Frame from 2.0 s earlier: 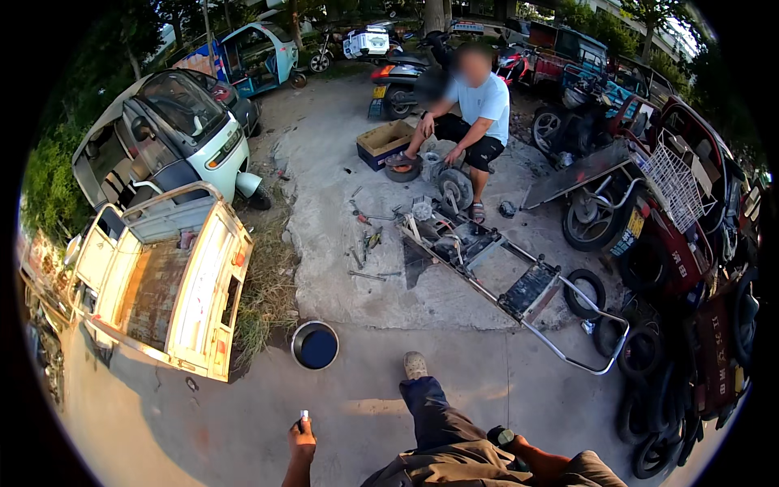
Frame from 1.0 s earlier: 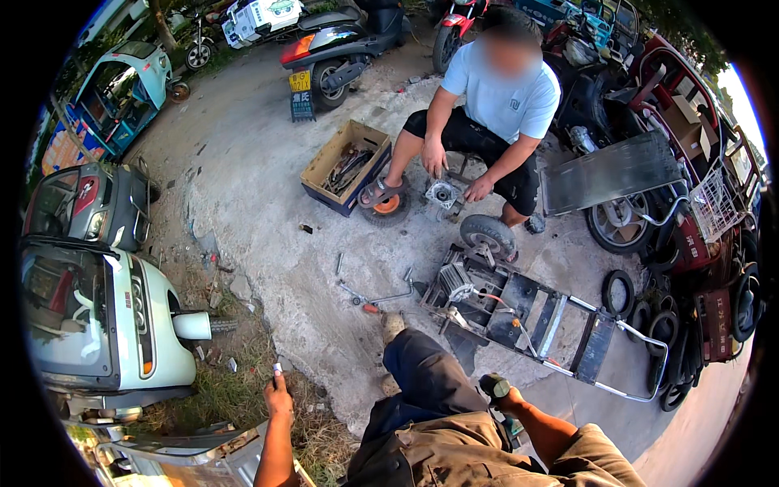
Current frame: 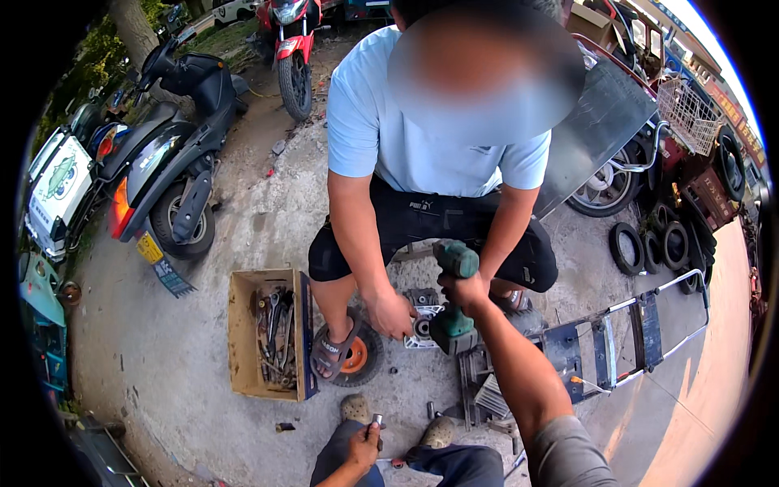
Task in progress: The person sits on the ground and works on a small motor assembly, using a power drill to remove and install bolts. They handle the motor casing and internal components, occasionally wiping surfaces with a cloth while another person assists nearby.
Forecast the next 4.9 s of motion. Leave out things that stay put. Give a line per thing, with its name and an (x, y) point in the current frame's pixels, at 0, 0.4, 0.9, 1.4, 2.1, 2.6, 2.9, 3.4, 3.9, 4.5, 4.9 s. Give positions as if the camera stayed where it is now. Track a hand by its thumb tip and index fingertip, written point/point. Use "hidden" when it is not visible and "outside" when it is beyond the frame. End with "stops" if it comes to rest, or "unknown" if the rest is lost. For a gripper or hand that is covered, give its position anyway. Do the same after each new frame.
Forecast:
green cordless impact driver: (455, 292) (477, 329) (432, 387) (421, 379) stops
small metal socket: (376, 421) (391, 368) hidden hidden hidden hidden hidden hidden hidden hidden hidden
left hand: (374, 427)/(380, 431) (387, 377)/(392, 382) (432, 376)/(424, 371) (397, 285)/(388, 277) (398, 293)/(394, 292) (398, 295)/(392, 290) (398, 296)/(392, 289) (398, 292)/(395, 285) (400, 292)/(396, 287) (399, 290)/(393, 286) (395, 286)/(391, 284)
right hand: (439, 283)/(442, 276) (466, 328)/(470, 314) (427, 376)/(436, 378) (433, 368)/(438, 363) (425, 334)/(430, 332) (418, 327)/(425, 330) (420, 332)/(427, 336) (429, 332)/(433, 335) (422, 333)/(428, 333) (429, 331)/(432, 333) (422, 334)/(423, 334)

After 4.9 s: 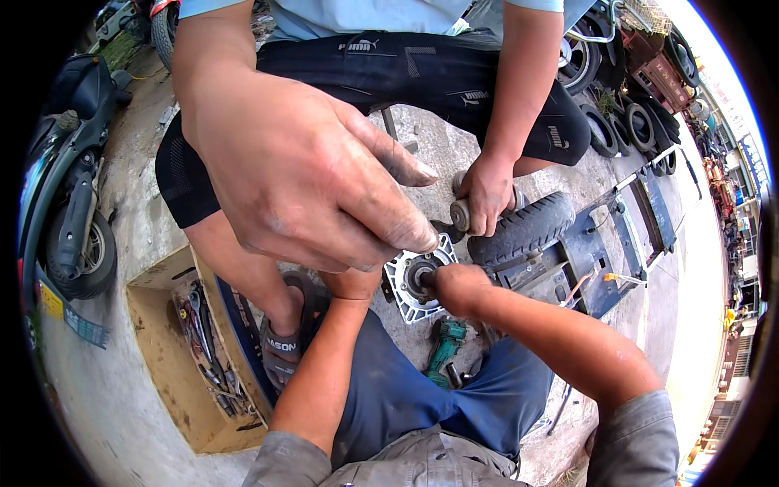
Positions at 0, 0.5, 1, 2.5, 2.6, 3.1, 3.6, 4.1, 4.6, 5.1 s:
right hand: (432, 289)/(431, 288) (425, 289)/(428, 289) (417, 281)/(424, 286) (432, 294)/(434, 293) (413, 284)/(422, 291) (428, 296)/(429, 295) (439, 293)/(441, 293) (420, 297)/(422, 292) (424, 296)/(427, 295) (408, 288)/(412, 290)

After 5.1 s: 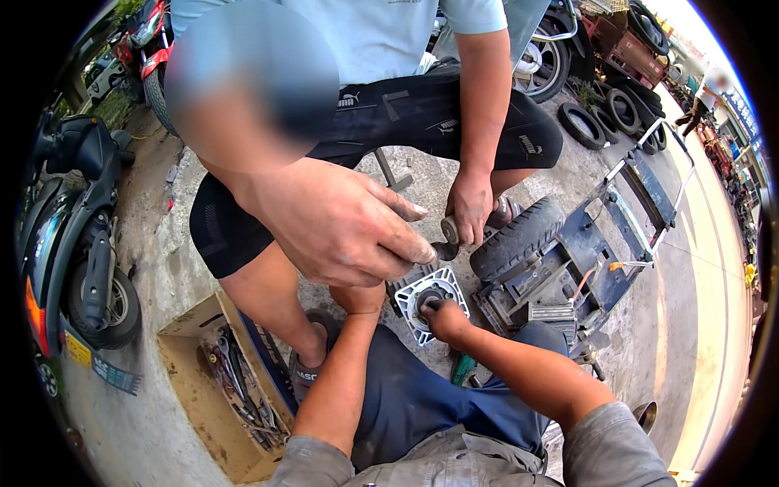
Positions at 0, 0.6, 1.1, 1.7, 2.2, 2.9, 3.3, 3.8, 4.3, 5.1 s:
small metal socket: hidden hidden hidden hidden (343, 247) (330, 250) (332, 251) (329, 252) (463, 332) (491, 338)
left hand: (377, 254)/(361, 254) (356, 251)/(345, 252) (361, 251)/(351, 248) (357, 252)/(348, 249) (349, 237)/(340, 240) (341, 240)/(336, 246) (343, 239)/(337, 245) (339, 240)/(334, 247) (475, 332)/(468, 322) (509, 348)/(504, 344)
right hand: (420, 308)/(424, 310) (415, 306)/(418, 316) (416, 298)/(416, 304) (411, 305)/(413, 312) (559, 321)/(577, 298) (574, 328)/(575, 317) (577, 320)/(576, 324) (551, 323)/(565, 302) (533, 322)/(545, 304) (537, 329)/(549, 310)

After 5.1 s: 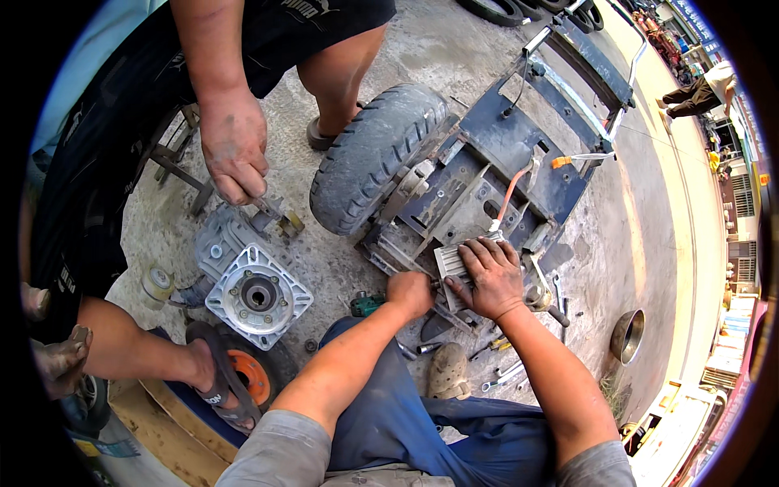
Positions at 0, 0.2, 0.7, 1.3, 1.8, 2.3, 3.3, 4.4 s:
small metal socket: (387, 306) (402, 301) (427, 291) (431, 288) (424, 292) (417, 297) hidden hidden
left hand: (433, 297)/(427, 290) (435, 294)/(425, 291) (433, 306)/(423, 282) (435, 301)/(428, 300) (428, 298)/(426, 291) (431, 321)/(423, 313) (452, 294)/(452, 292) (436, 295)/(429, 291)

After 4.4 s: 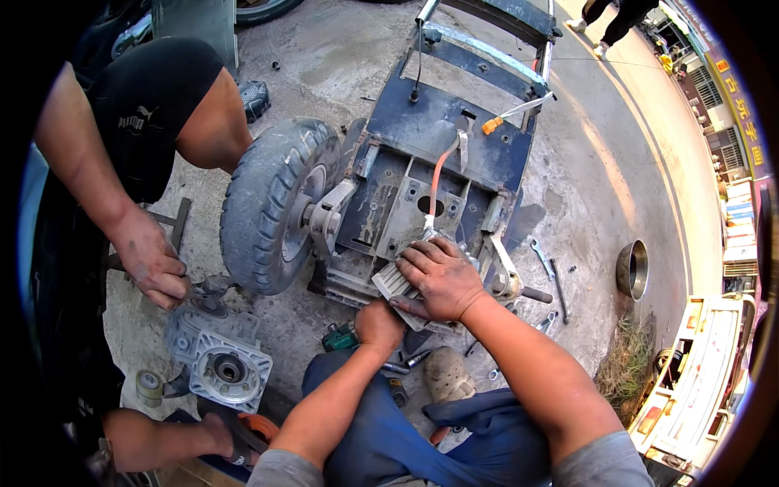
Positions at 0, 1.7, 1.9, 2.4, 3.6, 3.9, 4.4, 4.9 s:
small metal socket: hidden (391, 310) hidden hidden (391, 311) (390, 311) (404, 303) (412, 301)
left hand: (403, 308)/(396, 305) (403, 325)/(397, 310) (400, 313)/(387, 308) (400, 315)/(393, 311) (380, 307)/(395, 311) (394, 314)/(383, 308) (410, 315)/(407, 307) (407, 314)/(400, 312)

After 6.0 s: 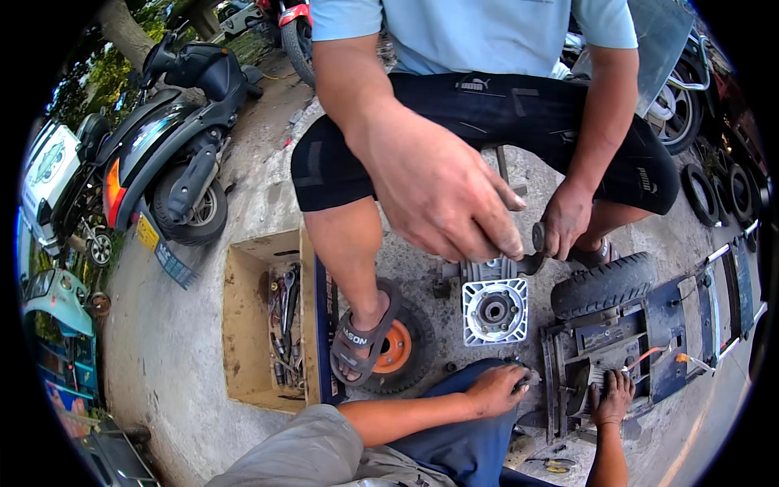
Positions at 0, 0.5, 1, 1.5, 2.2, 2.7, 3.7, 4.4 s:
small metal socket: (525, 381) (413, 378) (402, 374) hidden hidden hidden hidden hidden
finned silver electric motor: (607, 377) (603, 390) (604, 387) (599, 391) (598, 394) (598, 394) (595, 392) (584, 389)
left hand: (526, 388)/(527, 374) (418, 379)/(416, 370) (407, 377)/(406, 367) (404, 378)/(404, 359) (401, 359)/(408, 345) (420, 357)/(416, 356) (405, 349)/(401, 343) (538, 391)/(538, 379)
right hand: (595, 389)/(612, 373) (599, 384)/(616, 372) (591, 389)/(614, 371) (587, 408)/(618, 386) outside outside (610, 393)/(626, 390) (590, 381)/(607, 373)

